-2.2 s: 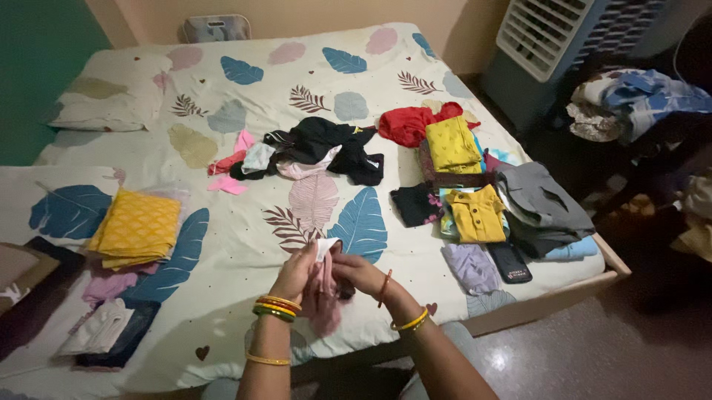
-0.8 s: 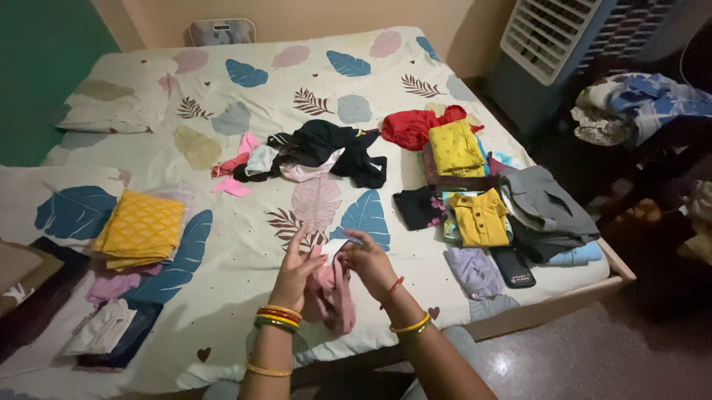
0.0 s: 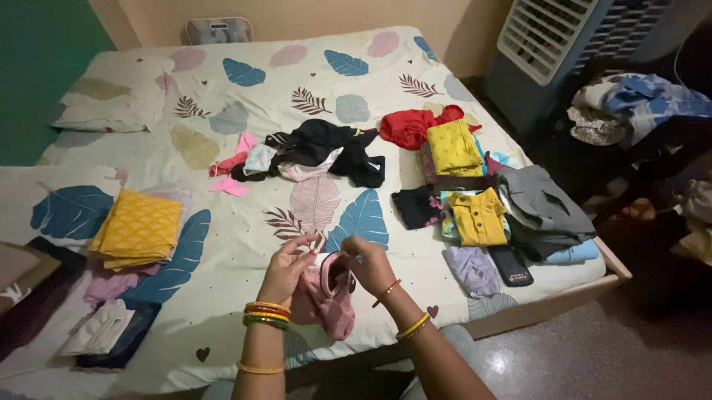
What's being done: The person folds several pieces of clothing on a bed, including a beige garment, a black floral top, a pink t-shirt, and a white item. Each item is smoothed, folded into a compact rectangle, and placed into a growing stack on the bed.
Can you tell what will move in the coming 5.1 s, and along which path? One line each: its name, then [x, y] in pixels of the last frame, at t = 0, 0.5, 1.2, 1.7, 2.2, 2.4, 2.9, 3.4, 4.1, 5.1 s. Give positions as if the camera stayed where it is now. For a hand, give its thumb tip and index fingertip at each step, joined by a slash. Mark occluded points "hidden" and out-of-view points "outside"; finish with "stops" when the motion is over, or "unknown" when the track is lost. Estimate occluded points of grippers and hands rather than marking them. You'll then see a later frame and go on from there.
pink t-shirt with navy stripe: [327, 296] [322, 293] [318, 295] [319, 290] [327, 290] [330, 295] [333, 304] [360, 283] [343, 281] [355, 291]
left hand: [315, 256]/[317, 237] [312, 263]/[310, 232] [296, 269]/[299, 247] [294, 256]/[294, 249] [294, 249]/[296, 250] [311, 256]/[311, 257] [338, 259]/[341, 257] [337, 290]/[320, 282] [288, 260]/[290, 244] [341, 271]/[344, 261]
right hand: [344, 257]/[343, 249] [346, 271]/[335, 267] [354, 273]/[346, 265] [348, 275]/[353, 266] [356, 257]/[356, 253] [361, 255]/[360, 253] [345, 268]/[346, 233] [379, 241]/[377, 239] [383, 238]/[382, 238] [354, 250]/[355, 247]

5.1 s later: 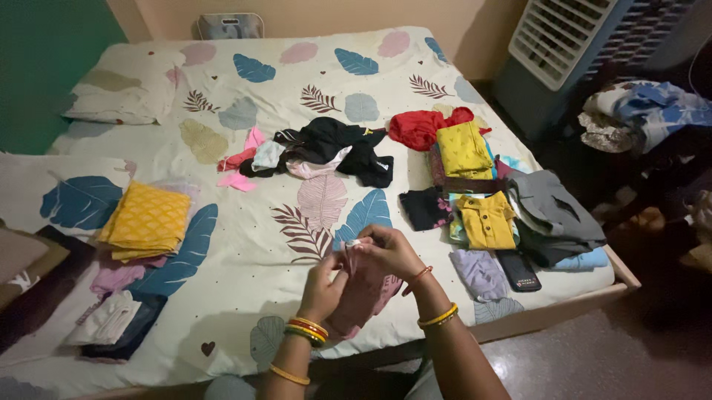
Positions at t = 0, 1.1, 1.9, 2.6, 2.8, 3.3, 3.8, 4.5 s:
pink t-shirt with navy stripe: [360, 289] [342, 283] [347, 289] [321, 263] [313, 273] [330, 277] [326, 263] [318, 262]
left hand: [347, 269]/[350, 259] [314, 275]/[310, 264] [321, 271]/[318, 267] [312, 230]/[303, 228] [292, 228]/[281, 223] [254, 250]/[244, 245] [253, 237]/[252, 240] [263, 251]/[257, 244]
right hand: [359, 249]/[361, 245] [375, 254]/[359, 244] [375, 257]/[383, 253] [352, 293]/[339, 279] [346, 313]/[340, 295] [383, 255]/[379, 243] [381, 231]/[380, 228] [392, 238]/[386, 235]

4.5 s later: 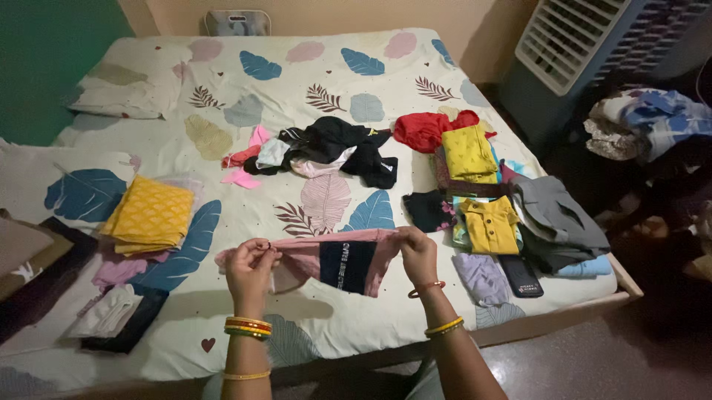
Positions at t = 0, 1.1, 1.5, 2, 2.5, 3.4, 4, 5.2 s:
pink t-shirt with navy stripe: [327, 262] [341, 274] [339, 281] [333, 273] [340, 273] [340, 288] [321, 272] [343, 269]
left hand: [273, 250]/[267, 243] [275, 255]/[270, 251] [277, 256]/[273, 254] [281, 262]/[276, 255] [284, 264]/[272, 268] [318, 246]/[320, 240] [293, 240]/[294, 233] [285, 244]/[292, 243]
right hand: [401, 241]/[395, 237] [405, 248]/[397, 243] [393, 245]/[396, 233] [395, 242]/[399, 232] [409, 233]/[408, 229] [371, 278]/[367, 262] [371, 277]/[371, 261] [405, 231]/[400, 227]

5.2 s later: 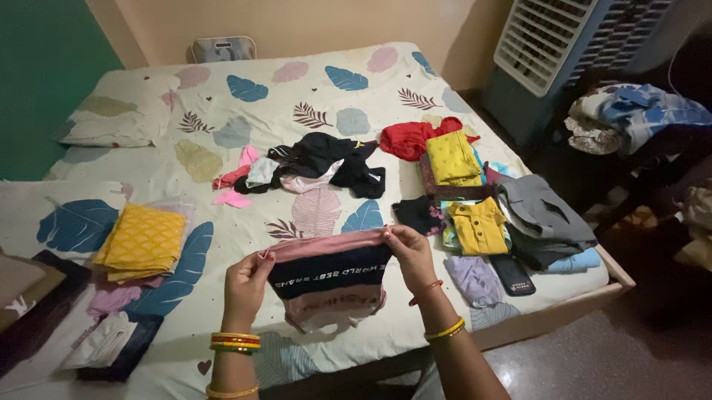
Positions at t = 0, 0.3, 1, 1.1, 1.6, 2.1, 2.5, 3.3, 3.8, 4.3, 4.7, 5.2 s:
pink t-shirt with navy stripe: [329, 278] [330, 278] [332, 278] [330, 281] [339, 311] [335, 297] [322, 286] [320, 282] [321, 285] [336, 292] [331, 271] [321, 288]
left hand: [270, 257]/[278, 256] [267, 248]/[275, 254] [247, 256]/[260, 263] [247, 259]/[260, 266] [342, 272]/[333, 255] [316, 240]/[316, 237] [308, 241]/[307, 237] [265, 244]/[262, 244] [260, 250]/[259, 251] [271, 262]/[269, 263] [268, 243]/[268, 242] [266, 329]/[261, 322]
right hand: [387, 236]/[383, 232] [393, 228]/[388, 230] [397, 230]/[396, 232] [390, 232]/[390, 231] [341, 262]/[340, 259] [366, 265]/[360, 265] [364, 267]/[358, 273] [372, 269]/[368, 260] [376, 260]/[374, 256] [393, 258]/[394, 256] [376, 232]/[376, 232] [368, 312]/[359, 314]

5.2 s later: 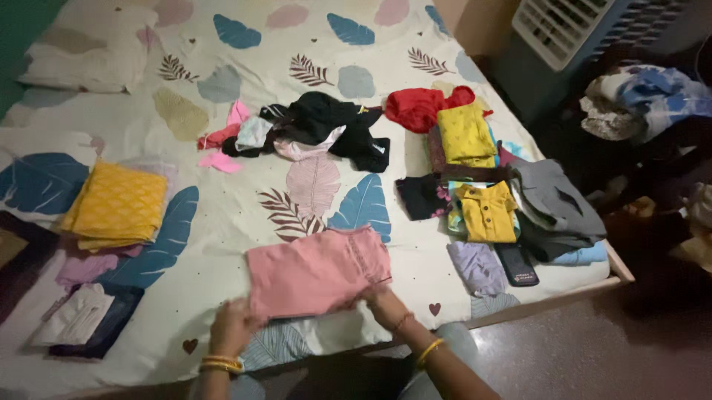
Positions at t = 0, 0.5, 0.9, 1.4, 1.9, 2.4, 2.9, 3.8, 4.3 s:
left hand: [258, 314]/[253, 306] [301, 291]/[288, 269] [312, 297]/[292, 272] [338, 273]/[333, 248] [322, 266]/[312, 253] [317, 256]/[298, 235] [275, 292]/[263, 271] [262, 304]/[259, 298] [261, 296]/[255, 300]
right hand: [366, 300]/[358, 301] [384, 259]/[396, 254] [389, 264]/[401, 254] [338, 257]/[333, 246] [341, 260]/[335, 246] [323, 258]/[325, 235] [345, 272]/[348, 247] [382, 263]/[387, 260] [381, 265]/[387, 261]

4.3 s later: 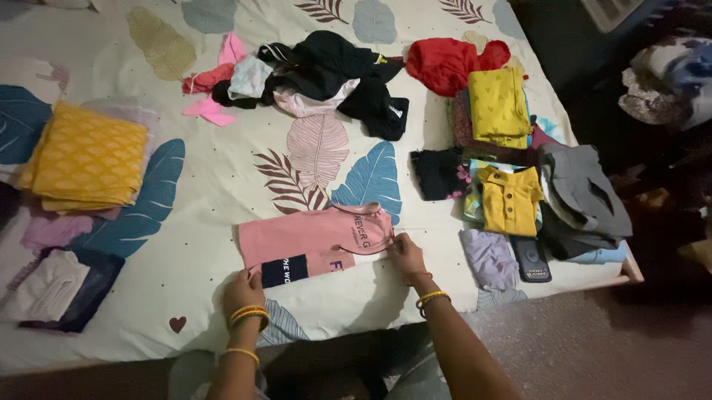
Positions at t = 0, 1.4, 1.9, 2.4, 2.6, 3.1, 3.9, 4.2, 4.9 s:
left hand: [258, 273]/[251, 275] [282, 228]/[284, 201] [274, 228]/[274, 224] [269, 259]/[270, 258] [296, 249]/[294, 245] [318, 268]/[304, 240] [318, 263]/[300, 235] [314, 263]/[296, 236] [272, 247]/[263, 245]
right hand: [389, 247]/[396, 242] [354, 220]/[341, 198] [371, 218]/[363, 208] [371, 242]/[373, 237] [354, 240]/[360, 235] [339, 246]/[347, 220] [338, 247]/[363, 217] [338, 249]/[363, 220] [326, 274]/[335, 251]

